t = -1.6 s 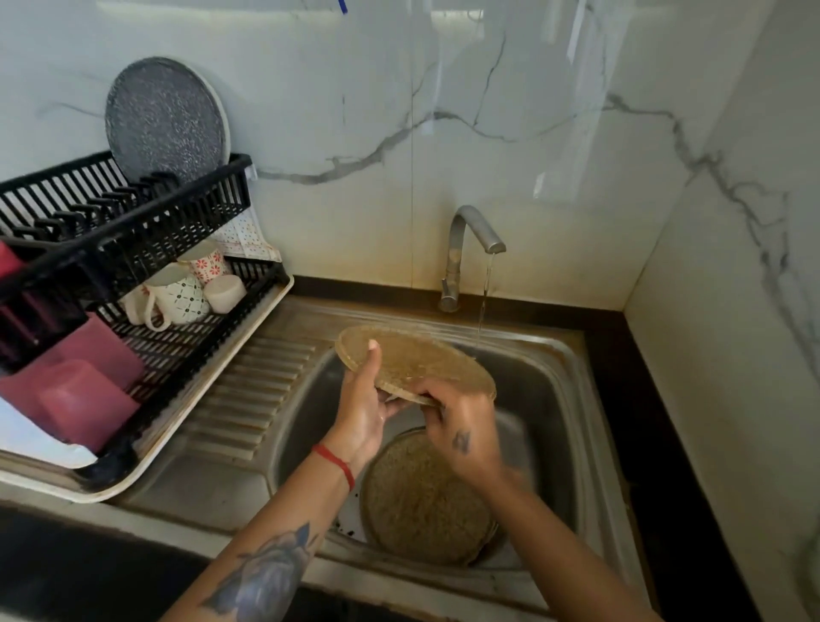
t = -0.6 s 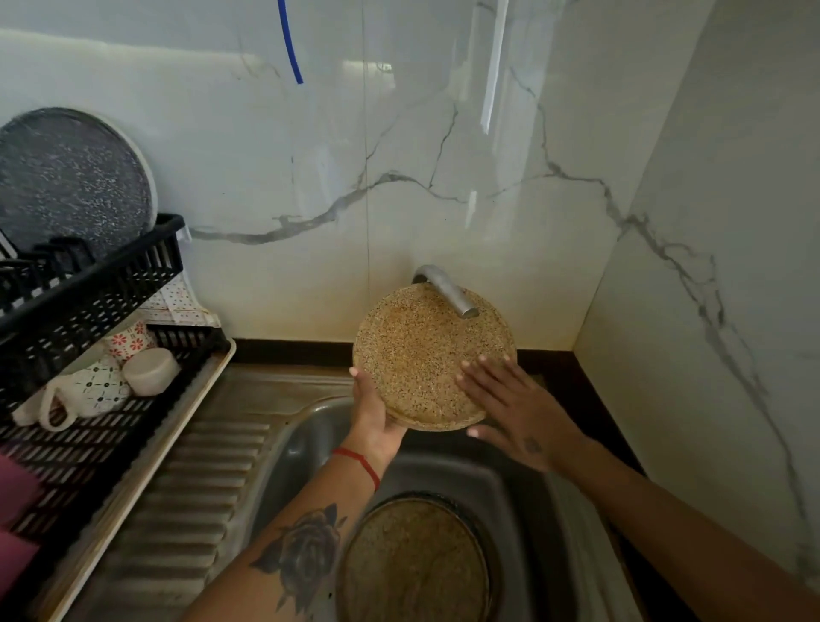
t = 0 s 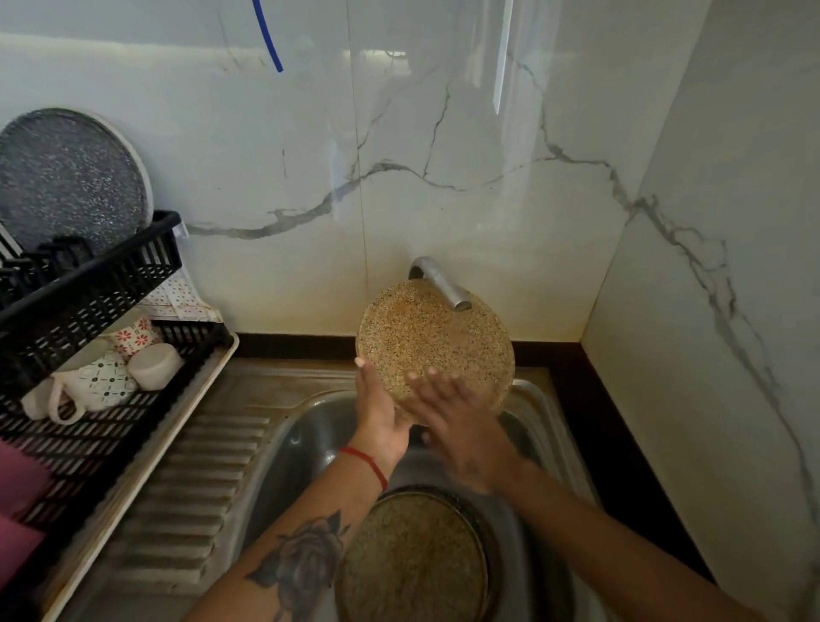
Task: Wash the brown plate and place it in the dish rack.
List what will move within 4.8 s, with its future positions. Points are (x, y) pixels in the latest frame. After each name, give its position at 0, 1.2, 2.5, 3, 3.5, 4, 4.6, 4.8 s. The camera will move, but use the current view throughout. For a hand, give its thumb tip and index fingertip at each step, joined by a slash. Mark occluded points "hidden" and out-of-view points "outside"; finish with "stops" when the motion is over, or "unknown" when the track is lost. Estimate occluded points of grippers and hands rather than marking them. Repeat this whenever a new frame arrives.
brown speckled plate: (436, 349) (429, 378) (439, 390) (436, 383) (470, 390) (432, 389) (417, 376) (440, 386)
left hand: (362, 356)/(379, 357) (342, 353)/(343, 350) (359, 384)/(353, 374) (361, 383)/(361, 376) (380, 407)/(421, 404) (372, 389)/(396, 386) (348, 371)/(368, 362) (372, 380)/(393, 373)
right hand: (422, 435)/(405, 384) (474, 447)/(447, 408) (430, 462)/(407, 408) (423, 472)/(403, 418) (398, 421)/(390, 373) (453, 349)/(489, 323) (450, 417)/(455, 373) (446, 354)/(474, 319)

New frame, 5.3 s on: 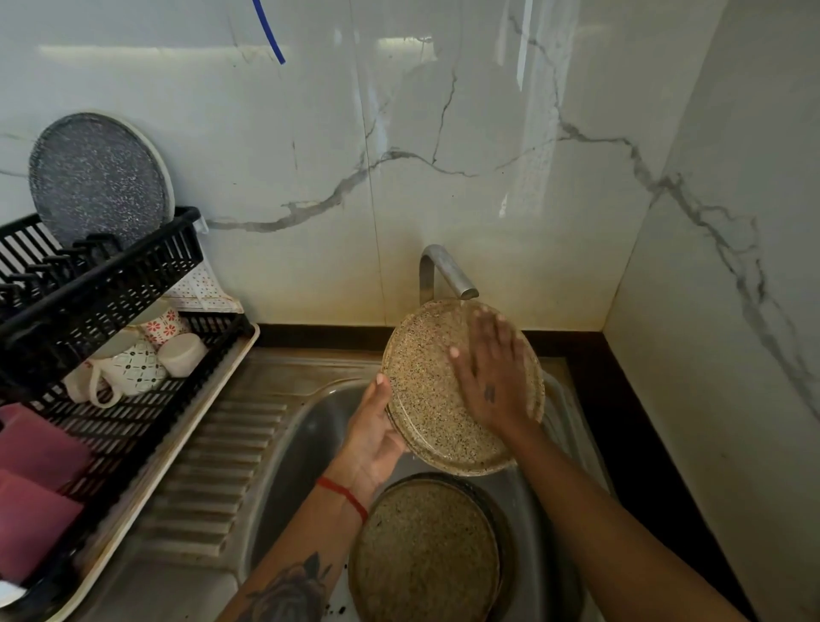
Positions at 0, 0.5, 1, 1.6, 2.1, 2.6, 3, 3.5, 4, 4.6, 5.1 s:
brown speckled plate: (461, 386) (474, 397) (434, 387) (454, 417) (456, 414) (466, 415) (476, 401) (447, 387) (464, 387) (469, 393) (460, 392)
left hand: (388, 374)/(403, 368) (396, 384)/(414, 377) (353, 375)/(371, 370) (395, 435)/(430, 447) (420, 385)/(426, 369) (407, 383)/(421, 379) (401, 377)/(409, 362) (378, 385)/(389, 377) (388, 392)/(399, 380) (394, 397)/(403, 383) (384, 400)/(395, 388)
right hand: (457, 347)/(478, 310) (411, 359)/(434, 318) (514, 448)/(491, 417) (471, 376)/(478, 357) (405, 371)/(408, 364) (430, 340)/(432, 334) (427, 346)/(453, 303) (466, 332)/(492, 303) (420, 359)/(422, 317) (415, 365)/(416, 323) (388, 430)/(387, 392)

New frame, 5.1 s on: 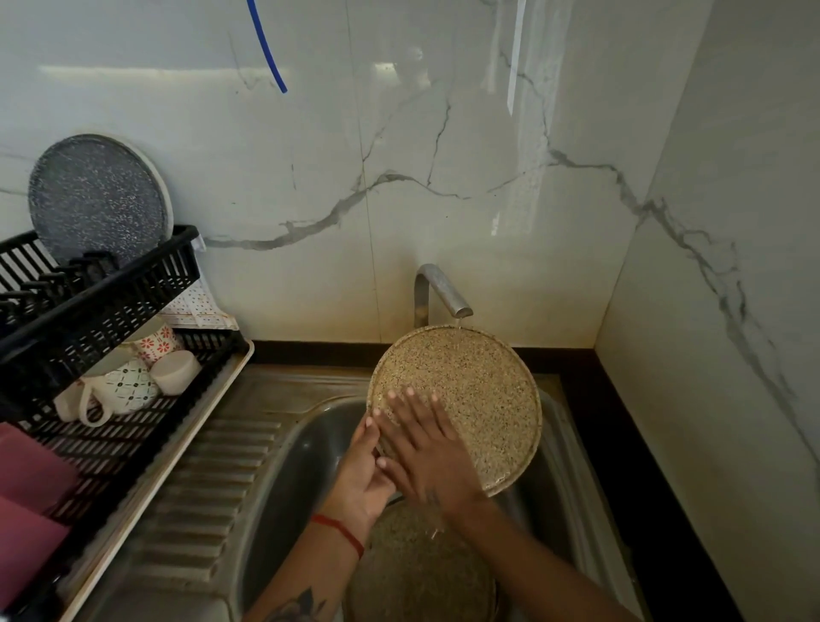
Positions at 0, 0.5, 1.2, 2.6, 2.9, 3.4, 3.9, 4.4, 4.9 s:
brown speckled plate: (455, 409) (440, 425) (462, 428) (454, 419) (475, 421) (464, 433) (399, 375) (93, 108) (51, 165)
left hand: (380, 418)/(390, 405) (360, 425)/(384, 421) (391, 411)/(401, 390) (387, 419)/(378, 409) (442, 472)/(433, 451) (418, 492)/(371, 428) (331, 410)/(307, 371) outside outside
right hand: (383, 448)/(382, 410) (532, 383)/(507, 391) (535, 413)/(545, 387) (522, 372)/(516, 372) (524, 359)/(521, 345) (542, 421)/(543, 414) (479, 369)/(488, 354) (182, 139)/(175, 81) (113, 177)/(103, 135)

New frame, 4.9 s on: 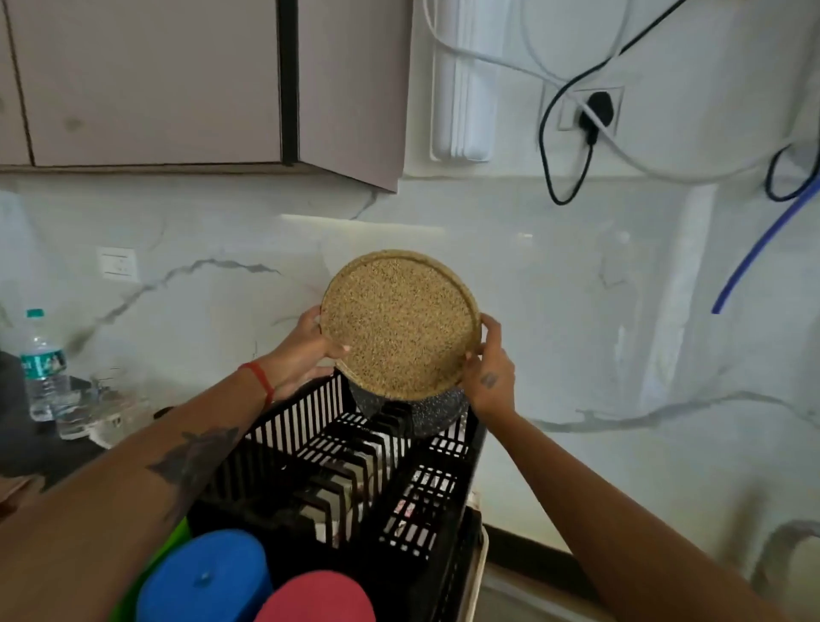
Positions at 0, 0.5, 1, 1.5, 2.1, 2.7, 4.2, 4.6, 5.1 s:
brown speckled plate: (400, 324) (388, 365) (406, 368) stops
left hand: (348, 355)/(332, 308) (342, 393)/(334, 350) (430, 420)/(436, 365) outside/(663, 566) outside outside outside outside outside
right hand: (475, 351)/(477, 314) (454, 383)/(454, 344) (474, 398)/(489, 358) outside/(772, 614) outside outside outside outside outside

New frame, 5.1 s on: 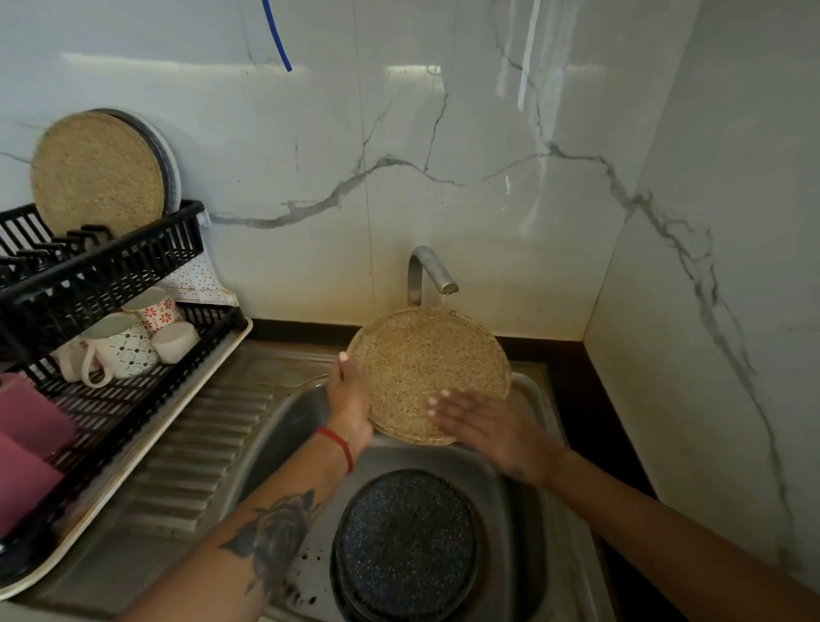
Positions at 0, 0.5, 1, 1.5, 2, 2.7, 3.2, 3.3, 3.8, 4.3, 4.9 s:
brown speckled plate: (428, 376) (430, 372) (423, 367) (434, 390) (425, 387) (413, 372) (439, 392) (435, 388) (415, 390) (433, 395) (412, 389)
left hand: (342, 356)/(355, 355) (355, 375)/(352, 360) (353, 381)/(349, 376) (352, 390)/(360, 382) (348, 387)/(346, 378) (344, 393)/(342, 387) (349, 382)/(367, 383) (350, 378)/(363, 374) (347, 392)/(360, 386) (357, 396)/(374, 385) (343, 399)/(355, 384)
right hand: (458, 437)/(434, 411) (456, 434)/(437, 390) (432, 438)/(414, 416) (421, 487)/(390, 435) (449, 452)/(421, 414) (407, 465)/(387, 417) (358, 395)/(360, 349) (372, 380)/(367, 339) (437, 391)/(432, 350) (375, 380)/(377, 337) (433, 362)/(458, 326)

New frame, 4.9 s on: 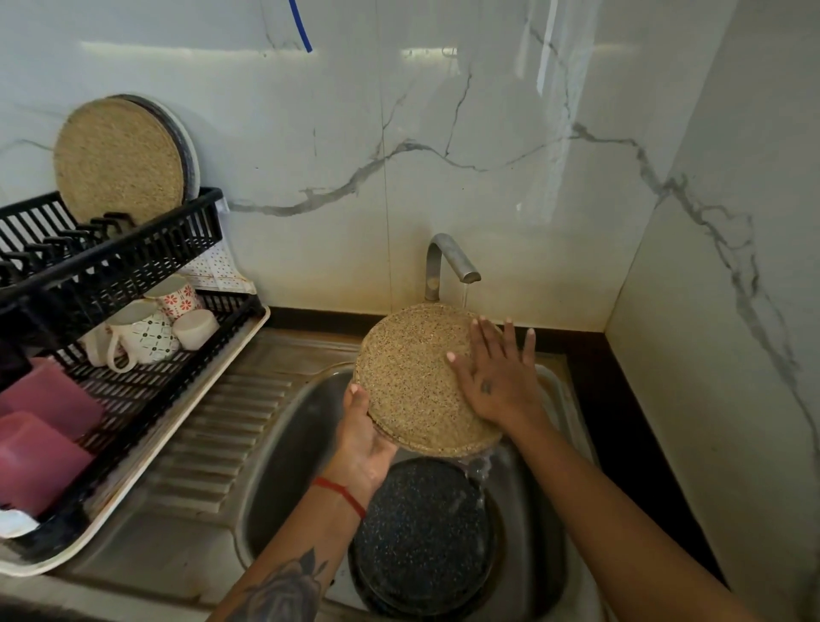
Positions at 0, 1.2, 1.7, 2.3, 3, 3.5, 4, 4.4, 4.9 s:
brown speckled plate: (433, 380) (427, 395) (450, 387) (445, 387) (444, 406) (439, 372) (445, 387) (453, 374) (443, 385)
left hand: (362, 388)/(374, 374) (379, 413)/(405, 421) (421, 369)/(426, 359) (409, 392)/(409, 362) (420, 375)/(424, 352) (373, 354)/(383, 353) (374, 373)/(398, 375) (380, 377)/(399, 376) (372, 386)/(389, 386)
right hand: (453, 352)/(479, 316) (457, 388)/(456, 364) (437, 330)/(439, 318) (444, 311)/(447, 313) (412, 342)/(416, 338) (475, 321)/(502, 312) (452, 337)/(462, 301) (405, 379)/(408, 333) (390, 430)/(390, 377)

